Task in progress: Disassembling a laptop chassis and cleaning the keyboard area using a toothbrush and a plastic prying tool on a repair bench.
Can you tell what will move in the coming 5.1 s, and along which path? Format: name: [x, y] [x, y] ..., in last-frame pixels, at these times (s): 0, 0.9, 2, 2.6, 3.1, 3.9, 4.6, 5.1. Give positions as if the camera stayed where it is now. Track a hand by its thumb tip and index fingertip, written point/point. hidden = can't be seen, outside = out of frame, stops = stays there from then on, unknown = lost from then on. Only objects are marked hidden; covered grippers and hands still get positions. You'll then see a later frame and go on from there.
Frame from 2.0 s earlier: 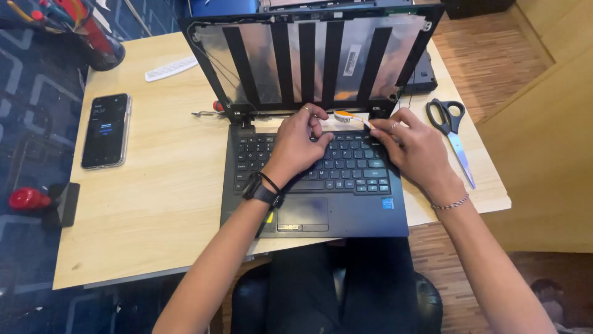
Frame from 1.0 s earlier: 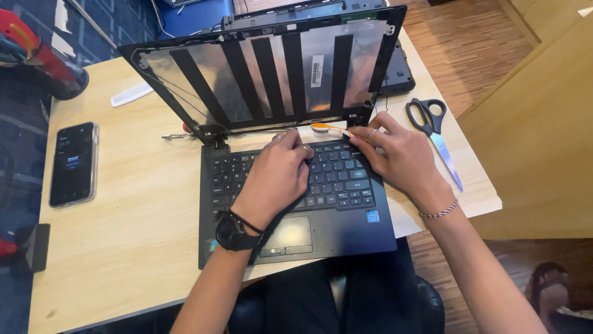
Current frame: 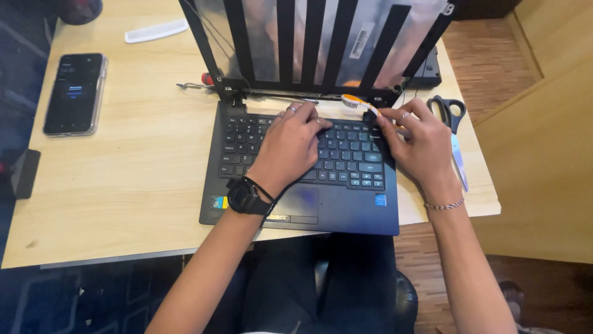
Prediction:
orange and white toothbrush: [375, 111] [379, 111] [376, 114] [374, 115] [365, 128] [374, 129] [392, 114] [385, 118]
left hand: [311, 136]/[325, 132] [336, 142]/[339, 129] [347, 121]/[337, 117] [347, 124]/[338, 117] [327, 106]/[328, 122] [324, 106]/[325, 117] [328, 139]/[339, 134] [330, 125]/[335, 132]
right hand: [378, 118]/[379, 111] [383, 117]/[384, 111] [379, 121]/[379, 117] [378, 122]/[378, 116] [374, 133]/[371, 133] [380, 134]/[380, 133] [396, 122]/[398, 115] [392, 123]/[392, 118]

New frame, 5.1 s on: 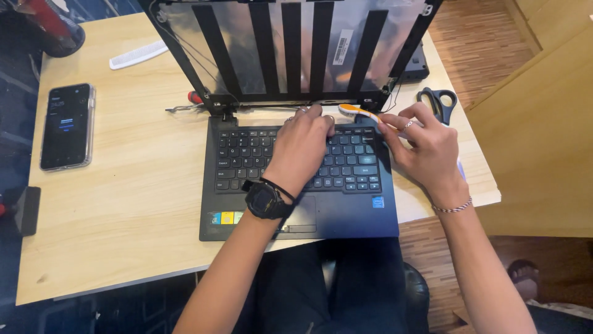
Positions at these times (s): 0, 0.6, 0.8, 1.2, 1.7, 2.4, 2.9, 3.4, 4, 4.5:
left hand: [320, 130]/[326, 136] [307, 139]/[326, 139] [312, 144]/[328, 137] [308, 143]/[330, 123] [301, 141]/[329, 116] [314, 120]/[338, 120] [340, 134]/[339, 124] [343, 123]/[332, 116] [336, 135]/[344, 113] [335, 133]/[345, 112]
right hand: [382, 122]/[381, 117] [384, 123]/[383, 117] [382, 126]/[380, 119] [379, 129]/[377, 124] [382, 126]/[381, 119] [385, 125]/[386, 119] [385, 127]/[387, 121] [384, 128]/[383, 122] [387, 126]/[388, 120] [372, 130]/[382, 115]

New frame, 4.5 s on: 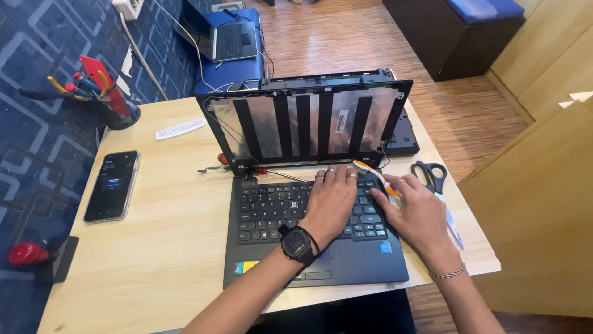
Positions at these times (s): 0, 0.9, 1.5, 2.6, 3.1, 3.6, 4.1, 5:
left hand: [342, 194]/[350, 175] [339, 198]/[350, 177] [353, 185]/[353, 175] [370, 189]/[371, 182] [367, 182]/[370, 172] [369, 183]/[371, 171] [333, 196]/[343, 182] [343, 198]/[346, 184]

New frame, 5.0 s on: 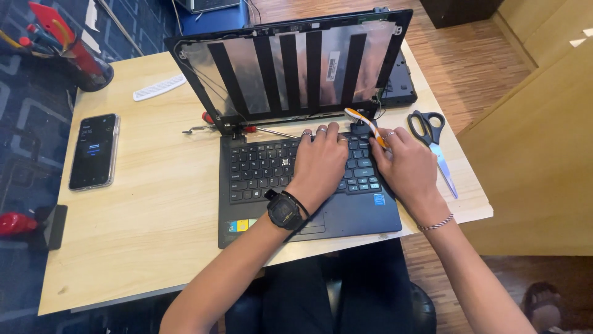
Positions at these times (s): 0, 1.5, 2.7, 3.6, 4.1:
smartphone in clear case: [95, 151] [95, 151] [95, 151] [105, 133] [143, 71]
left hand: [335, 153]/[338, 139] [317, 135]/[323, 137] [307, 129]/[313, 133] [127, 158]/[60, 135] [161, 92]/[118, 73]

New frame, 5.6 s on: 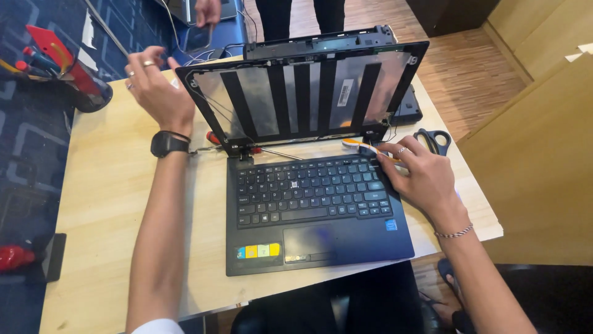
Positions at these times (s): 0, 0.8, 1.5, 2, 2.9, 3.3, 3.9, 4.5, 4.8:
orange and white toothbrush: [375, 150] [365, 151] [373, 150] [389, 162] [393, 145] [394, 150] stops
left hand: [166, 58]/[164, 53] [25, 82]/[74, 107] [347, 171]/[347, 165] [347, 169]/[342, 168] [348, 171]/[350, 166] [345, 179]/[348, 167] [348, 182]/[348, 163] [346, 177]/[346, 166] [347, 172]/[345, 166]
right hand: [380, 155]/[381, 151] [366, 153]/[372, 151] [374, 152]/[379, 152] [393, 164]/[396, 165] [399, 151]/[400, 146] [399, 153]/[398, 150] stops

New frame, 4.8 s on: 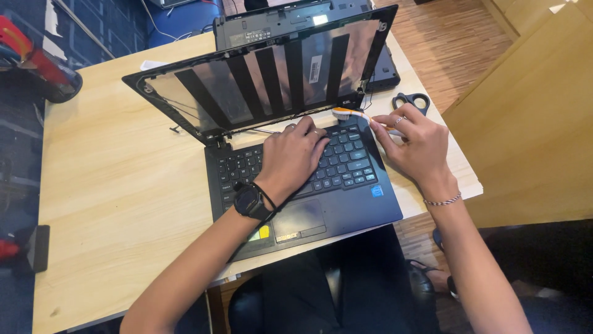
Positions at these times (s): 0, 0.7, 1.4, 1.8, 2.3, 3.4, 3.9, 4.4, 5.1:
orange and white toothbrush: [369, 120] [369, 118] [371, 119] [371, 118] [376, 115] [363, 118] [367, 132] [367, 133] [374, 130]
left hand: [323, 143]/[321, 138] [319, 132]/[320, 134] [325, 135]/[321, 136] [331, 134]/[320, 131] [334, 142]/[334, 138] [341, 139]/[330, 129] [320, 139]/[329, 139] [318, 138]/[322, 134] [318, 139]/[321, 135]
right hand: [373, 121]/[374, 120] [373, 120]/[375, 119] [374, 121]/[376, 118] [375, 121]/[377, 118] [379, 118]/[382, 115] [367, 120]/[370, 118] [370, 133]/[374, 134] [371, 137]/[376, 138] [379, 135]/[384, 133]

